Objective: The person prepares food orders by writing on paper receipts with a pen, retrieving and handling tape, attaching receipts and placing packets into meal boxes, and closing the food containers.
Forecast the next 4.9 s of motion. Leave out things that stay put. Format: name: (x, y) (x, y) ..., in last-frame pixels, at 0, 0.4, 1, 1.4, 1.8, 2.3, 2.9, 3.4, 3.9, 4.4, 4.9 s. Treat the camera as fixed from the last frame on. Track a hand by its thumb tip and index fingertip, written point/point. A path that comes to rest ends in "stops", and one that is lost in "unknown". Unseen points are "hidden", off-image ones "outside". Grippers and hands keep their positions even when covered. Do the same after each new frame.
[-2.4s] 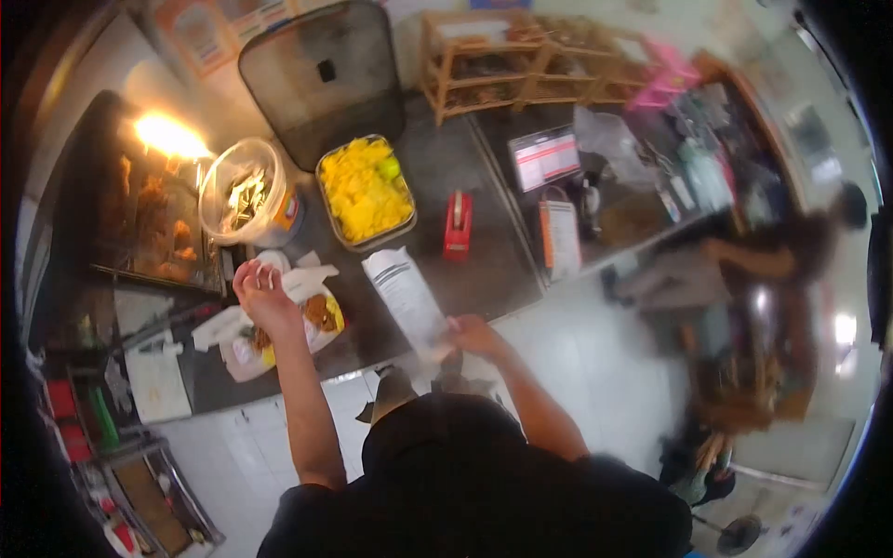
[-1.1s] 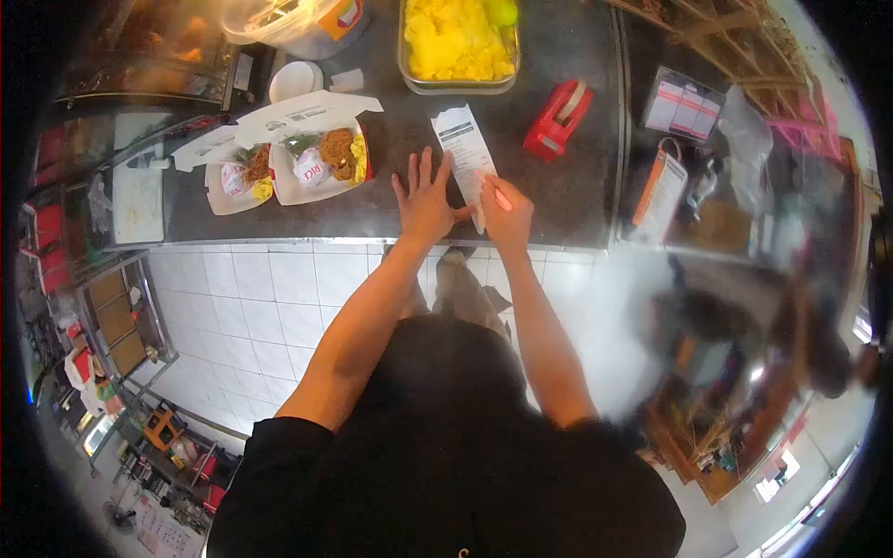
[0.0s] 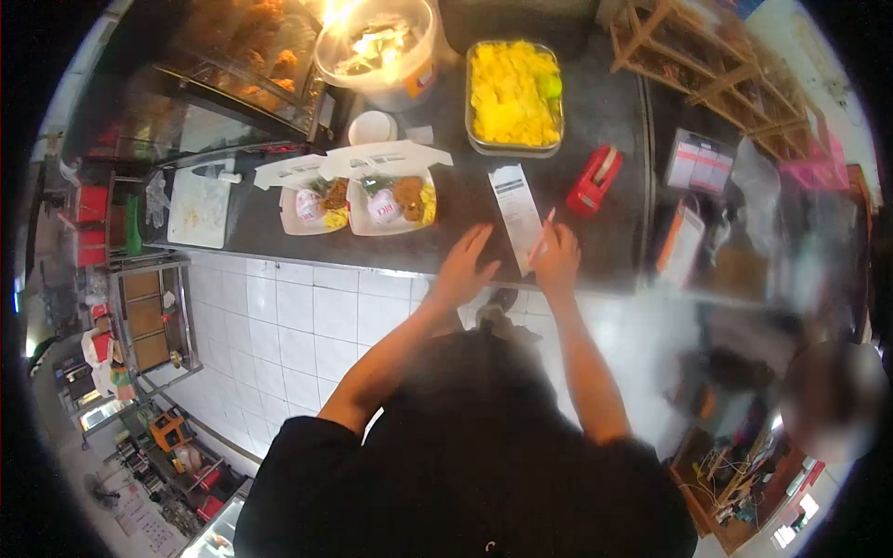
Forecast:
pink pen: (541, 234) (521, 221) stops
orange sauce packets: hidden hidden hidden hidden hidden (660, 71) (539, 177) (369, 192) (341, 191) (341, 185) (365, 185)
small sauce packet: hidden hidden hidden hidden hidden hidden hidden (373, 175) (347, 197) (418, 224) (656, 76)
left hand: (497, 266)/(489, 229) (340, 234)/(337, 230) (360, 246)/(357, 248) (412, 323)/(413, 321) (481, 233)/(477, 232) (449, 268)/(441, 264) (524, 169)/(530, 161) (356, 196)/(364, 189) (335, 223)/(346, 215) (351, 223)/(352, 212) (395, 193)/(372, 181)
right hand: (545, 247)/(547, 224) (441, 207)/(443, 203) (543, 198)/(544, 201) (653, 72)/(654, 75) (656, 50)/(663, 53) (664, 71)/(664, 75) (539, 189)/(539, 191) (373, 189)/(381, 182) (342, 208)/(352, 202) (424, 233)/(429, 237) (657, 81)/(653, 88)

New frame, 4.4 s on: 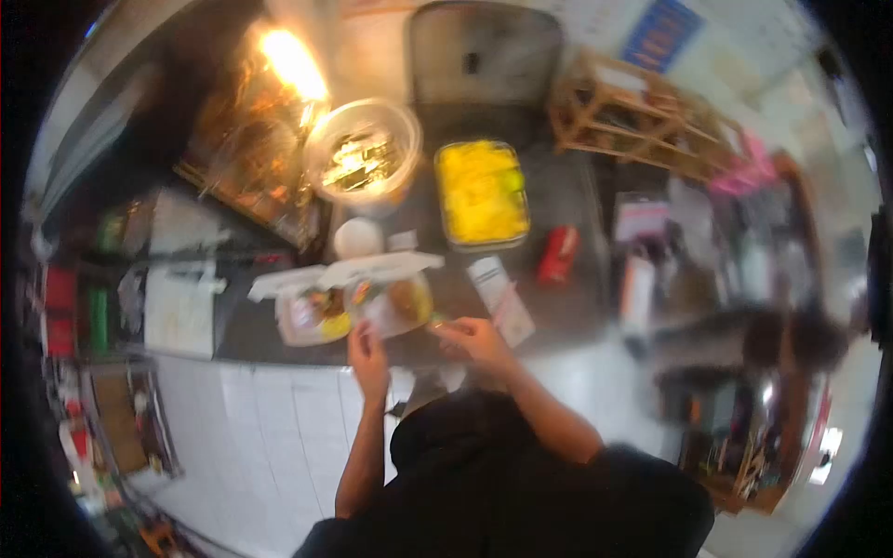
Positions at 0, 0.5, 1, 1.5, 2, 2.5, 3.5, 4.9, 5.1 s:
pink pen: (504, 304) (504, 304) (504, 304) (504, 304) (511, 302) (533, 317) (524, 321) stops
white cardboard meal box: (392, 303) (392, 303) (392, 303) (392, 303) (392, 303) (392, 303) (433, 317) (438, 331) (437, 333)
small sauce packet: (437, 324) (601, 156) hidden hidden hidden hidden hidden hidden hidden
left hand: (376, 330)/(372, 320) (393, 295)/(369, 285) (375, 321)/(362, 317) (410, 424)/(406, 420) (488, 323)/(491, 305) (474, 323)/(468, 305) (395, 326)/(395, 310) (421, 337)/(413, 320) (411, 337)/(403, 321)
right hand: (446, 331)/(446, 333) (603, 161)/(599, 166) (550, 399)/(549, 401) (525, 309)/(529, 313) (510, 300)/(515, 302) (528, 322)/(532, 325) (549, 366)/(549, 364) (475, 334)/(481, 341) (474, 341)/(483, 335)

